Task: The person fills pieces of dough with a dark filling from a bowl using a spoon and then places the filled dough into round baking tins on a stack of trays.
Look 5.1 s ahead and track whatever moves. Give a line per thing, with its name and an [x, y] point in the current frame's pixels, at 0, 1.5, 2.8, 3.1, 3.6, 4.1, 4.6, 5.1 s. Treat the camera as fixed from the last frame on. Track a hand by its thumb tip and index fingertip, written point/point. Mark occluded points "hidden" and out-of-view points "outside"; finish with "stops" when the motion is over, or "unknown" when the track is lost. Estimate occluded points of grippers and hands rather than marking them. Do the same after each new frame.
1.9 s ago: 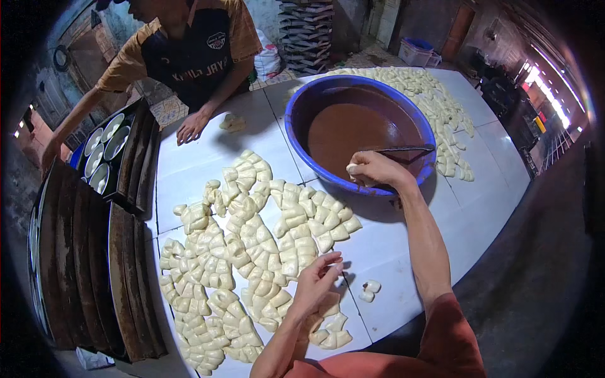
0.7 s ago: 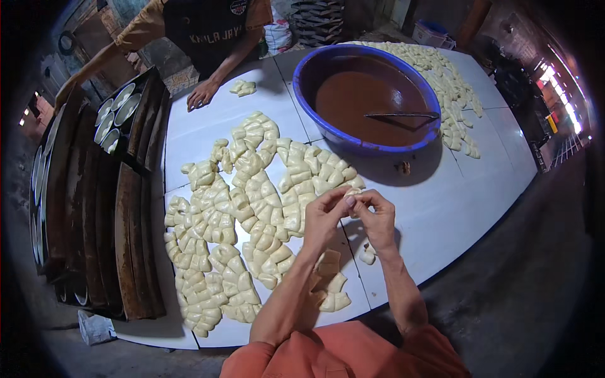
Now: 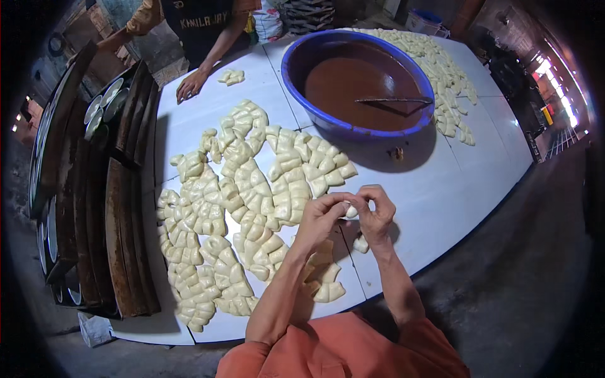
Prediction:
pale dough piece: [351, 211] [351, 233] stops
pale dough piece: hidden [320, 249] [350, 198] [358, 115] [357, 113] [348, 184] [348, 190] [350, 210]
left hand: [349, 204]/[354, 195] [316, 258]/[316, 236] [366, 205]/[351, 171] [344, 192]/[346, 180] [334, 184]/[336, 178] [331, 185]/[336, 184] [349, 189]/[349, 185] [344, 207]/[349, 202]
right hand: [351, 196]/[360, 194] [326, 255]/[330, 248] [364, 185]/[357, 178] [367, 97]/[363, 99] [352, 97]/[351, 103] [357, 190]/[358, 173] [348, 200]/[347, 195] [347, 212]/[357, 203]

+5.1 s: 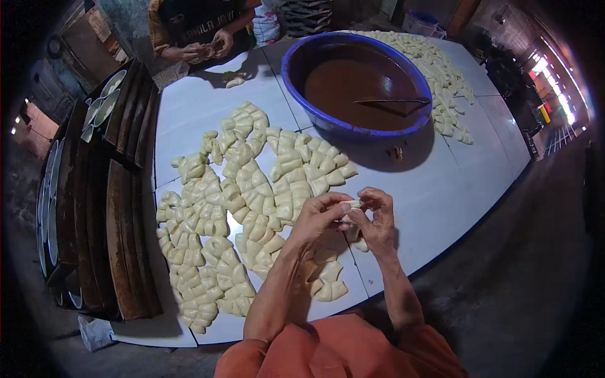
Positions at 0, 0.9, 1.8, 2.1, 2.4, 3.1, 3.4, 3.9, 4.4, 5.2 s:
pale dough piece: [352, 208] [369, 227] hidden hidden hidden [371, 222] stops
pale dough piece: hidden hidden [351, 234] [351, 237] [357, 217] [356, 119] [362, 115] [357, 187] [353, 195] [369, 220]
left hand: [347, 205]/[351, 200] [347, 226]/[346, 217] [318, 269]/[312, 244] [346, 246]/[342, 235] [347, 215]/[341, 192] [337, 197]/[338, 190] [342, 188]/[342, 183] [335, 188]/[341, 190] [352, 193]/[351, 190] [371, 220]/[373, 214]
right hand: [349, 210]/[359, 202] [372, 226]/[371, 219] [348, 241]/[351, 233] [349, 240]/[346, 230] [351, 222]/[354, 215] [351, 120]/[354, 119] [351, 108]/[351, 114] [375, 183]/[372, 174] [352, 202]/[351, 197] [370, 216]/[376, 211]

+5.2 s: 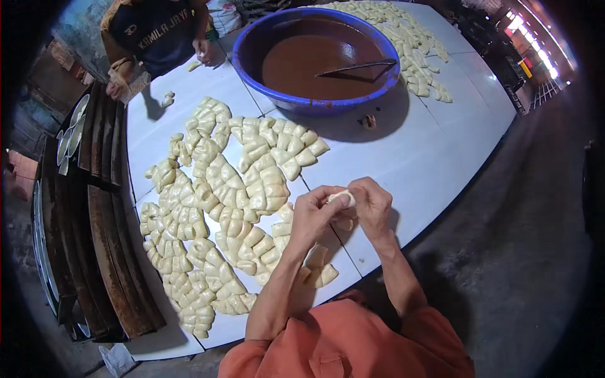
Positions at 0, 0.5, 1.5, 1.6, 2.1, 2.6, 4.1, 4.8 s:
pale dough piece: [342, 198] [362, 211] stops
pale dough piece: hidden hidden [359, 222] [342, 233] [327, 227] [329, 210] [330, 157] [326, 186]
left hand: [346, 198]/[348, 191] [322, 205]/[322, 199] [328, 265]/[316, 237] [339, 252]/[331, 233] [320, 239]/[319, 235] [310, 210]/[304, 195] [316, 167]/[328, 162] [323, 186]/[325, 183]
right hand: [345, 193]/[351, 187] [373, 214]/[373, 196] [363, 225]/[357, 216] [350, 233]/[336, 222] [329, 235]/[325, 215] [326, 217]/[330, 206] [335, 135]/[331, 136] [326, 197]/[324, 191]

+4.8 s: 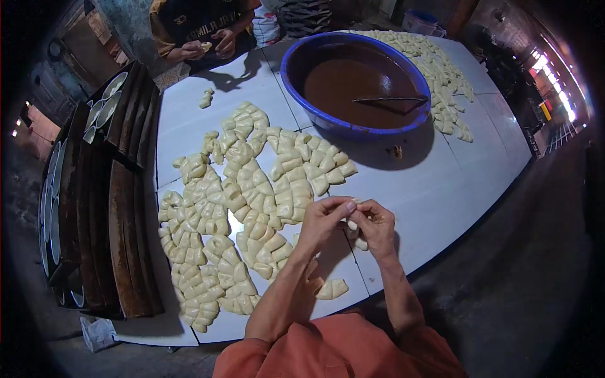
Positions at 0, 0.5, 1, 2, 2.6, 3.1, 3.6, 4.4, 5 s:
dark tray of round tins: [59, 194] [59, 194] [59, 194] [59, 194] [59, 194] [59, 194] [59, 194] [51, 235] [61, 218]
pale dough piece: [353, 205] [355, 221] [370, 246] hidden hidden hidden hidden hidden hidden
bunch of filled dough pieces: hidden hidden hidden [370, 231] [233, 250] [48, 226] [71, 231] [62, 259] [62, 259]
left hand: [351, 204]/[352, 202] [352, 218]/[358, 213] [365, 237]/[367, 236] [362, 245]/[369, 217] [233, 276]/[221, 230] [59, 239]/[58, 211] [72, 241]/[70, 205] [62, 285]/[60, 282] [73, 322]/[71, 318]
right hand: [351, 215]/[350, 210] [357, 223]/[362, 215] [374, 252]/[378, 240] [369, 241]/[377, 217] [243, 267]/[233, 228] [52, 225]/[58, 207] [74, 213]/[74, 203] [66, 202]/[68, 169] [241, 229]/[249, 204]

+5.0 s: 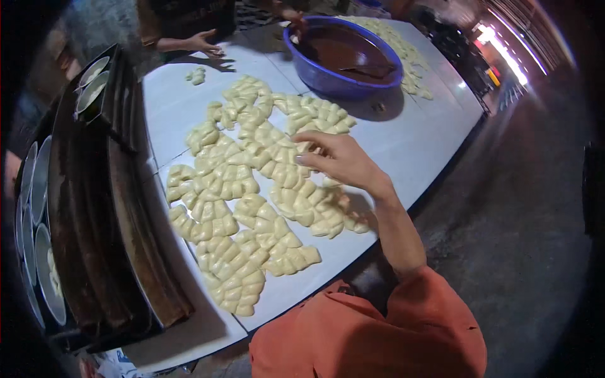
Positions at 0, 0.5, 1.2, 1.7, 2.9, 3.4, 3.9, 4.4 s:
pale dough piece: hidden [363, 226] [406, 183] [379, 170] [365, 79] [360, 130] [361, 146] [370, 152]
left hand: [86, 367]/[82, 361] [359, 232]/[359, 212] [373, 220]/[367, 206] [375, 175]/[364, 163] [359, 125]/[354, 123] [346, 136]/[345, 137] [356, 132]/[351, 135] [365, 151]/[366, 148]
right hand: [299, 160]/[296, 141] [365, 231]/[366, 217] [409, 186]/[402, 178] [376, 177]/[376, 168] [358, 66]/[356, 71] [369, 133]/[363, 123] [361, 147]/[356, 141] [372, 146]/[372, 142]

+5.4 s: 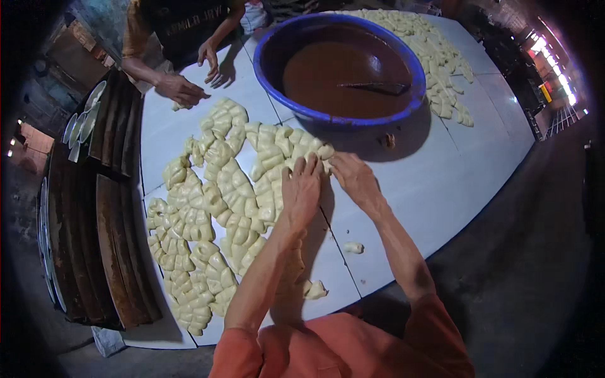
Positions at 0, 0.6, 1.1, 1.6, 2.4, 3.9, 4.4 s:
dark long-handled spoon: [374, 85] [374, 85] [374, 85] [374, 85] [386, 82] [418, 79] [418, 79]
pale dough piece: [328, 166] [365, 215] [356, 199] [347, 114] [435, 153] [347, 105] [358, 171]
left hand: [311, 183]/[318, 161] [361, 215]/[359, 213] [379, 205]/[355, 163] [315, 196]/[314, 186] [391, 79]/[384, 70] [276, 161]/[275, 152] [339, 171]/[347, 171]
right hand: [336, 171]/[333, 163] [368, 215]/[367, 208] [367, 188]/[365, 179] [347, 115]/[351, 114] [439, 149]/[435, 147] [333, 96]/[333, 104] [373, 151]/[368, 151]

